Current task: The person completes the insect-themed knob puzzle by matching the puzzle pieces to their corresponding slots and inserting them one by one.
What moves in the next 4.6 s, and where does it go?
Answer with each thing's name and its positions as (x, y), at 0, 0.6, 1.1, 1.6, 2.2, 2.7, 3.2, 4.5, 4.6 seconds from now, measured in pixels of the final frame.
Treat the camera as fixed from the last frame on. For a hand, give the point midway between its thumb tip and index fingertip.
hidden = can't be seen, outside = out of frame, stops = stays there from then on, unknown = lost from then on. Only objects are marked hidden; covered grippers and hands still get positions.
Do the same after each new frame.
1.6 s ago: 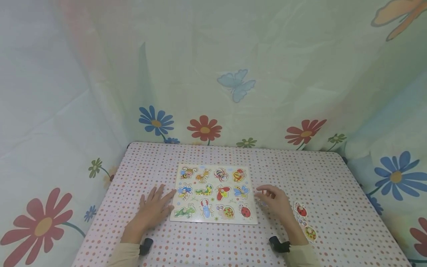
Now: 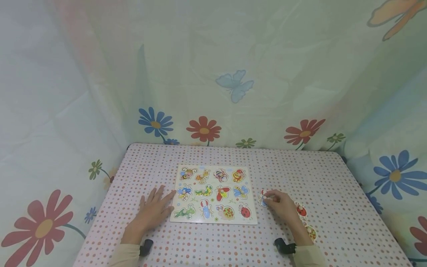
blue stag beetle puzzle piece: (264, 198) (255, 198) (238, 198) (220, 204) (204, 208) stops
right hand: (274, 198) (266, 197) (251, 199) (230, 204) (216, 208) (214, 209) (214, 209) (245, 197) (256, 197)

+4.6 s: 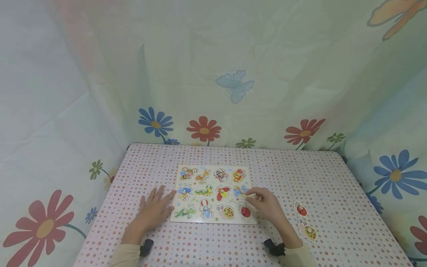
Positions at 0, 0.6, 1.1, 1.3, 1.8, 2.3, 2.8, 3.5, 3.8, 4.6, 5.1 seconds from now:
yellow snail puzzle piece: (309, 231) (309, 231) (309, 231) (309, 231) (308, 232) (309, 232) (301, 231) (271, 218) (254, 212) (226, 212) (225, 212)
right hand: (256, 197) (303, 202) (318, 222) (319, 227) (318, 229) (317, 230) (309, 227) (281, 215) (266, 210) (237, 210) (235, 212)

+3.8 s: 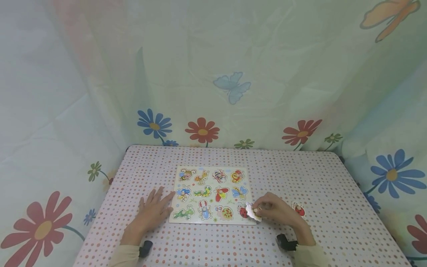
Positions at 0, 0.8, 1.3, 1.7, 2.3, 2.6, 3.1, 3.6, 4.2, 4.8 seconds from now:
yellow snail puzzle piece: (253, 212) (225, 212) stops
right hand: (264, 211) (236, 210) (234, 212) (234, 213) (234, 213) (240, 207) (256, 198) (280, 193) (304, 197) (308, 203)

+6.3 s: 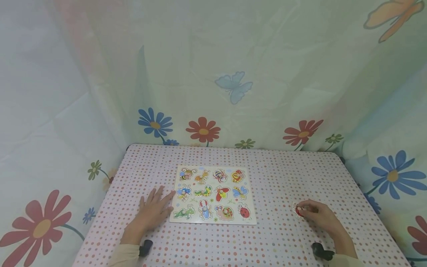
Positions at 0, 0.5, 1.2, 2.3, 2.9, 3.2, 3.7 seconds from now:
red ladybug puzzle piece: (300, 211) (297, 211) (276, 206) (244, 211) (245, 211) (244, 212) hidden
right hand: (307, 208) (304, 207) (283, 203) (254, 208) (252, 209) (251, 210) unknown

